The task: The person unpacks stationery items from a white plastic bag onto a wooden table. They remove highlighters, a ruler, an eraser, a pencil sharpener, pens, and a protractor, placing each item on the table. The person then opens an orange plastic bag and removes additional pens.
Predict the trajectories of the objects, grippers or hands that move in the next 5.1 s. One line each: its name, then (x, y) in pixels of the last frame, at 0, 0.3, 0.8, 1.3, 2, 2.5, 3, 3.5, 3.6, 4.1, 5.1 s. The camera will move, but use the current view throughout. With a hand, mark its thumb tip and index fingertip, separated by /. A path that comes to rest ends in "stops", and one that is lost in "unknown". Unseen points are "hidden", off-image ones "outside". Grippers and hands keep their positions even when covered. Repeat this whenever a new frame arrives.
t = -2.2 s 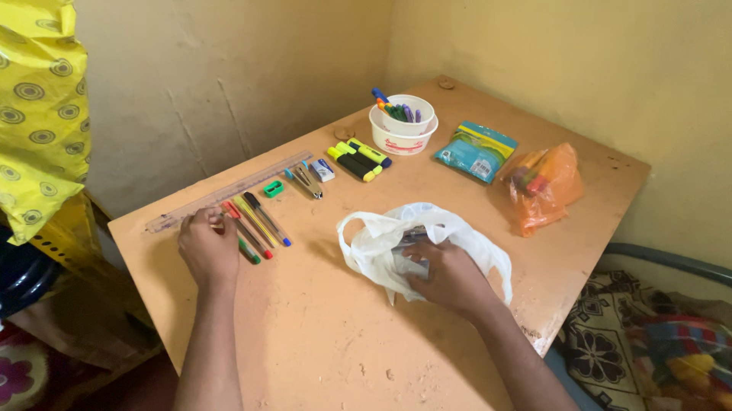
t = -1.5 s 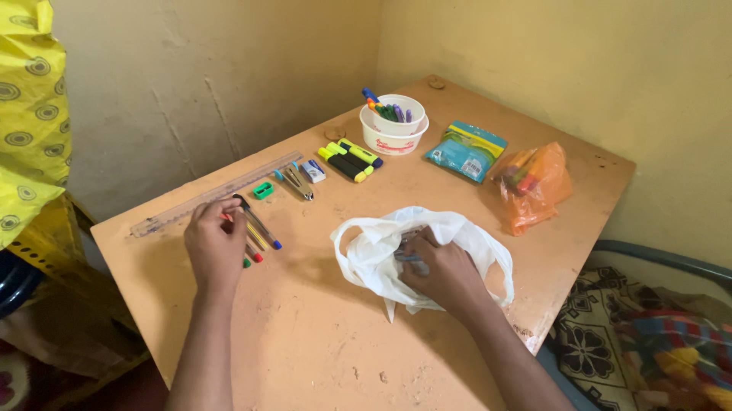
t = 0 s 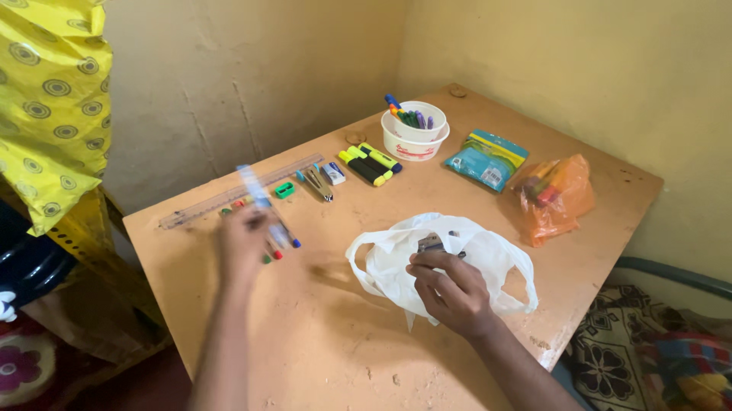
light blue pen: (263, 203) (214, 230) (230, 239) (232, 242) (233, 245) (233, 253) stops
left hand: (269, 218)/(273, 212) (219, 237)/(213, 232) (235, 240)/(222, 242) (233, 246)/(228, 246) (227, 243)/(215, 243) (279, 217)/(282, 202) (414, 288)/(416, 268) (407, 279)/(396, 276) (402, 277)/(395, 275) (391, 267)/(383, 262) (278, 235)/(277, 229)
right hand: (419, 270)/(415, 269) (426, 262)/(421, 266) (437, 271)/(435, 276) (440, 274)/(441, 279) (445, 271)/(444, 275) (479, 244)/(476, 246) (438, 264)/(434, 257) (424, 272)/(419, 259) (425, 272)/(421, 257) (424, 272)/(422, 250) (445, 266)/(437, 259)

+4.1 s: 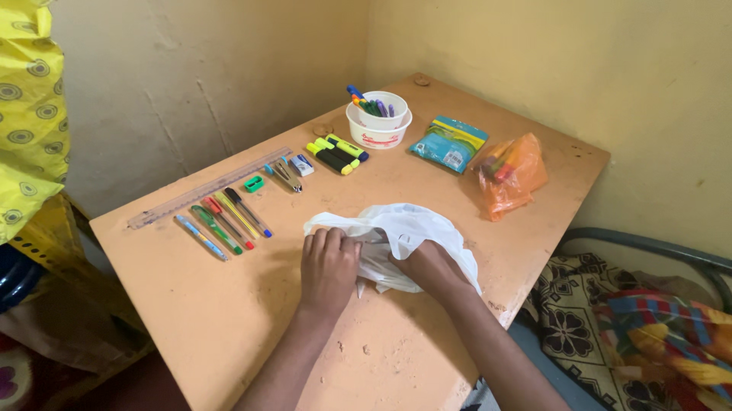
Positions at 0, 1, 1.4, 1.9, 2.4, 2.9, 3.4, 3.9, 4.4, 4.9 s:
black and grey pen: hidden (219, 207) (180, 247) (176, 244) (184, 247) (173, 249) stops
metal drawing compass: hidden hidden hidden hidden hidden hidden hidden (383, 233) (368, 228) (157, 235)
left hand: (357, 248)/(350, 244) (245, 225)/(243, 220) (211, 246)/(209, 257) (204, 249)/(191, 253) (204, 248)/(193, 256) (213, 235)/(208, 237) (331, 236)/(329, 231) (368, 256)/(364, 240) (367, 246)/(362, 240) (165, 241)/(159, 237)
right hand: (388, 250)/(386, 229) (404, 240)/(395, 233) (401, 237)/(392, 231) (402, 237)/(393, 232) (428, 224)/(420, 215) (409, 238)/(401, 227) (404, 246)/(400, 230) (399, 237)/(401, 214) (393, 241)/(392, 213) (392, 237)/(384, 220)

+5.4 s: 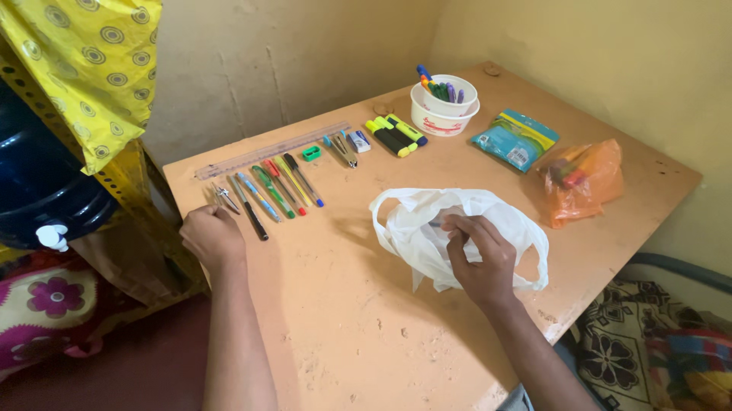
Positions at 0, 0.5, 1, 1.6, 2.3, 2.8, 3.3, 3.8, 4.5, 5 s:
white plastic bag: (453, 236) (453, 236) (452, 239) (464, 233) (471, 232) (464, 222) stops
blue-edged clear protractor: hidden (448, 225) (448, 225) (460, 229) (449, 231) (437, 233) (359, 186) (333, 174) (347, 185) (352, 187)
left hand: (219, 209)/(223, 215) (219, 212)/(222, 210) (324, 204)/(325, 187) (431, 264)/(438, 248) (430, 260)/(437, 244) (424, 240)/(430, 222) (338, 199)/(330, 187) (308, 172)/(310, 165) (321, 185)/(325, 181) (332, 189)/(330, 185)
right hand: (454, 231)/(449, 217) (477, 223)/(473, 215) (460, 237)/(463, 223) (449, 241)/(476, 207) (466, 234)/(474, 216) (462, 240)/(453, 233) (466, 237)/(462, 222) (465, 242)/(457, 234) stops

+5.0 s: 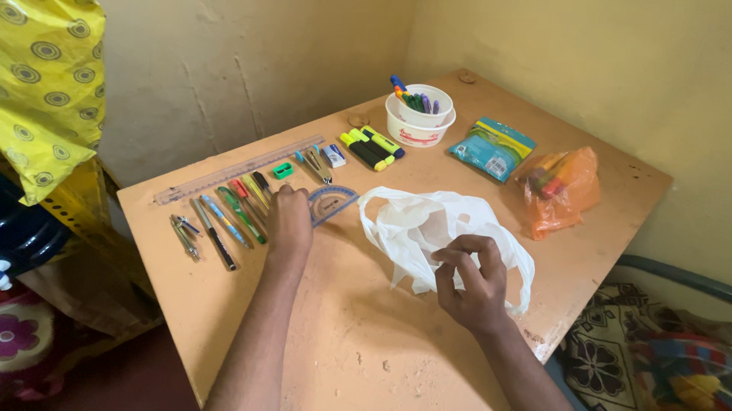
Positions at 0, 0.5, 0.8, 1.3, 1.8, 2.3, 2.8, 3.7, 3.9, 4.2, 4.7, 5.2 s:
white plastic bag: (437, 237) (437, 237) (437, 237) (457, 251) (460, 244) (457, 242) (461, 239) (450, 244) (441, 242) (437, 222) (444, 221) (467, 208)
small round white eraser: hidden hidden hidden hidden hidden (439, 224) (352, 170) (354, 180) stops
left hand: (308, 204)/(306, 201) (329, 219)/(317, 208) (326, 219)/(312, 205) (415, 244)/(404, 200) (406, 247)/(410, 221) (399, 251)/(411, 233) (393, 248)/(400, 233) (385, 237)/(394, 217) (373, 224)/(372, 217) (354, 210)/(345, 220) (365, 212)/(356, 219) (442, 262)/(442, 232)
right hand: (448, 259)/(440, 255) (459, 258)/(450, 253) (469, 257)/(463, 252) (472, 250)/(479, 221) (453, 248)/(461, 240) (436, 237)/(440, 222) (355, 179)/(352, 171) (495, 248)/(515, 226) (494, 253)/(502, 235) (504, 252)/(515, 235) (503, 255)/(524, 245) (464, 265)/(475, 251)

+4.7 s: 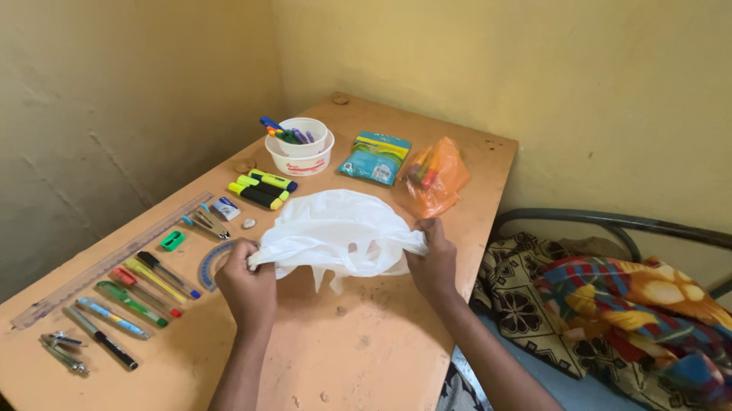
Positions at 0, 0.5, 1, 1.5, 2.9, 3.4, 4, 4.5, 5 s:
white plastic bag: (339, 234) (353, 216) (372, 212) (376, 207) (353, 218) (343, 215) (361, 228) (364, 239) (365, 242)
left hand: (267, 250)/(259, 260) (353, 270)/(344, 243) (385, 300)/(386, 268) (308, 235)/(319, 231) (244, 237)/(248, 243) (231, 233)/(236, 238) (267, 227)/(265, 217) (303, 226)/(303, 215) (308, 236)/(303, 227)
right hand: (406, 243)/(419, 229) (375, 265)/(380, 249) (389, 255)/(391, 229) (415, 236)/(408, 215) (441, 219)/(448, 200) (439, 215)/(443, 207) (445, 214)/(453, 215) stops

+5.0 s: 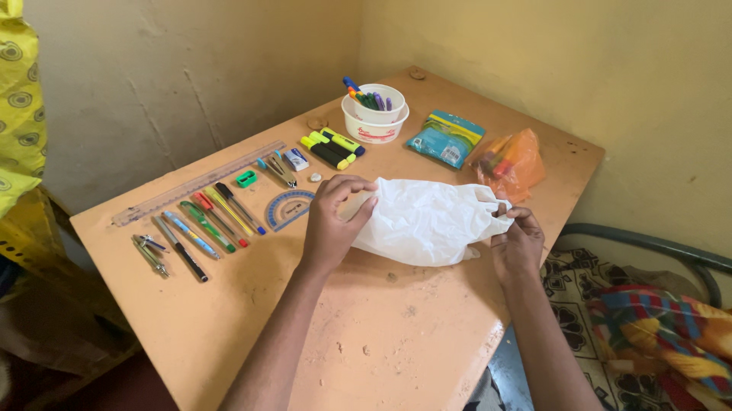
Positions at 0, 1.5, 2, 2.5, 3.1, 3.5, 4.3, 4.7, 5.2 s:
white plastic bag: (426, 220) (521, 242) hidden hidden hidden hidden hidden hidden hidden
orange plastic bag of pens: (509, 166) (509, 166) (509, 166) (509, 166) (497, 157) (505, 152) (375, 214) (382, 219) (384, 227)
left hand: (374, 201)/(371, 191) (318, 189)/(314, 187) (331, 196)/(333, 199) (340, 204)/(340, 209) (341, 212)/(342, 215) (340, 210)/(340, 215) (368, 202)/(384, 186) (362, 206)/(363, 190) (365, 213)/(359, 187)
right hand: (503, 213)/(512, 215) (638, 268)/(631, 261) unknown

